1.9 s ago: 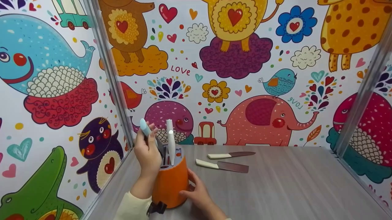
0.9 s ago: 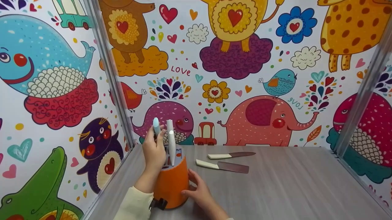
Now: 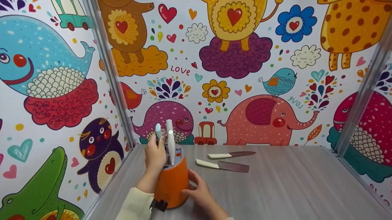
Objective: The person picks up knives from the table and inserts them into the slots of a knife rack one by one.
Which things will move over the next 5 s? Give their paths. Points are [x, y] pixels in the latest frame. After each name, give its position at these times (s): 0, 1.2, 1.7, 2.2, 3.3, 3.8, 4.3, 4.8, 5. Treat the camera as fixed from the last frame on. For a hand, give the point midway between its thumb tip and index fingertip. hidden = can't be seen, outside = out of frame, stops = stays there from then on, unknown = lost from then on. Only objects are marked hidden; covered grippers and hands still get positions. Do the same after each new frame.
cleaver with cream handle: [222, 166] [222, 166] [222, 166] [222, 166] [222, 165] [222, 166] [225, 172] [231, 180] [231, 180]
left hand: [162, 136] [149, 153] [153, 166] [158, 169] stops
right hand: [184, 180] [184, 182] [183, 180] [185, 180] [205, 162] [207, 171] [213, 177] [216, 184] [216, 183]

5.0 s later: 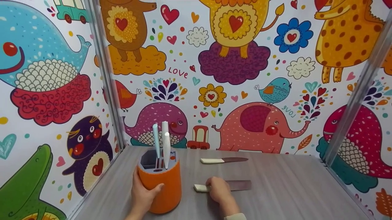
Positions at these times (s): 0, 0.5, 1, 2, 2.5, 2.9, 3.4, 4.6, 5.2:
cleaver with cream handle: [224, 186] [223, 196] [223, 195] [217, 174] [211, 175] [200, 176] [189, 179] [168, 191] [160, 186]
right hand: [209, 189] [210, 202] [208, 200] [210, 171] [207, 167] [198, 168] [186, 174] [181, 175] [179, 178]

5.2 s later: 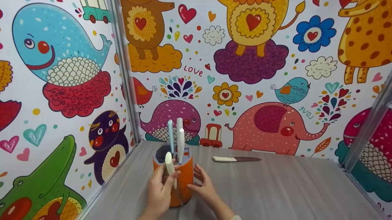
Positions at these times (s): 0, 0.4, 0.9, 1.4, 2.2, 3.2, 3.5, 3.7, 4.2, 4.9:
cleaver with cream handle: [174, 179] [163, 170] [162, 154] [160, 144] [165, 146] [166, 142] [166, 141] [166, 140] [167, 141] [169, 143]
left hand: [175, 167] [160, 155] [159, 139] [159, 134] [166, 136] [169, 136] [169, 137] [170, 138] [170, 139] [172, 142]

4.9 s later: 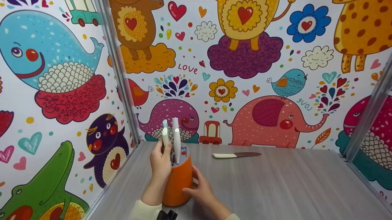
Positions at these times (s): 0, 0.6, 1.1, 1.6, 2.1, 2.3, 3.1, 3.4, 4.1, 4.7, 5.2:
pointed knife with cream handle: [236, 155] [236, 155] [236, 155] [236, 155] [236, 155] [236, 155] [237, 157] [240, 166] [223, 172] [214, 171] [206, 172]
left hand: [169, 143] [164, 145] [160, 160] [163, 163] [163, 163] [164, 163] [163, 163] [162, 162] [163, 162] [160, 162] [155, 159]
right hand: [186, 177] [185, 177] [185, 177] [186, 176] [214, 167] [219, 163] [223, 164] [225, 168] [217, 173] [214, 161] [205, 162]

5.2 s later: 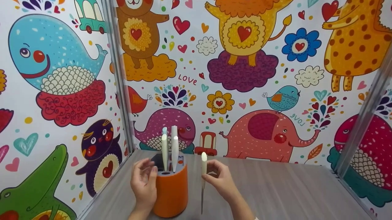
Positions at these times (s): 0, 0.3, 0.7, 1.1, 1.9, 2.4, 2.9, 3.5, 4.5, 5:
pointed knife with cream handle: [203, 181] [195, 185] [185, 188] [182, 188] [172, 185] [167, 183] [164, 182] [160, 159] [163, 150] [161, 150]
left hand: [152, 166] [169, 172] [184, 175] [185, 177] [174, 170] [167, 168] [160, 166] [155, 146] [162, 138] [160, 140]
right hand: [202, 171] [193, 176] [183, 181] [180, 183] [190, 177] [183, 188] stops

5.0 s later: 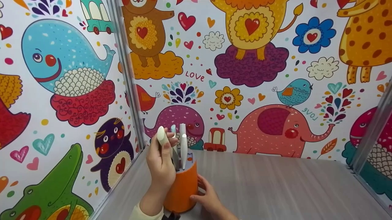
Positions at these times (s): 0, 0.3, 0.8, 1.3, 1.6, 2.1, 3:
pointed knife with cream handle: [170, 150] [171, 150] [172, 150] [173, 151] [174, 152] [176, 154] [178, 151]
left hand: [168, 139] [170, 140] [173, 143] [175, 146] [176, 148] [178, 150] [174, 152]

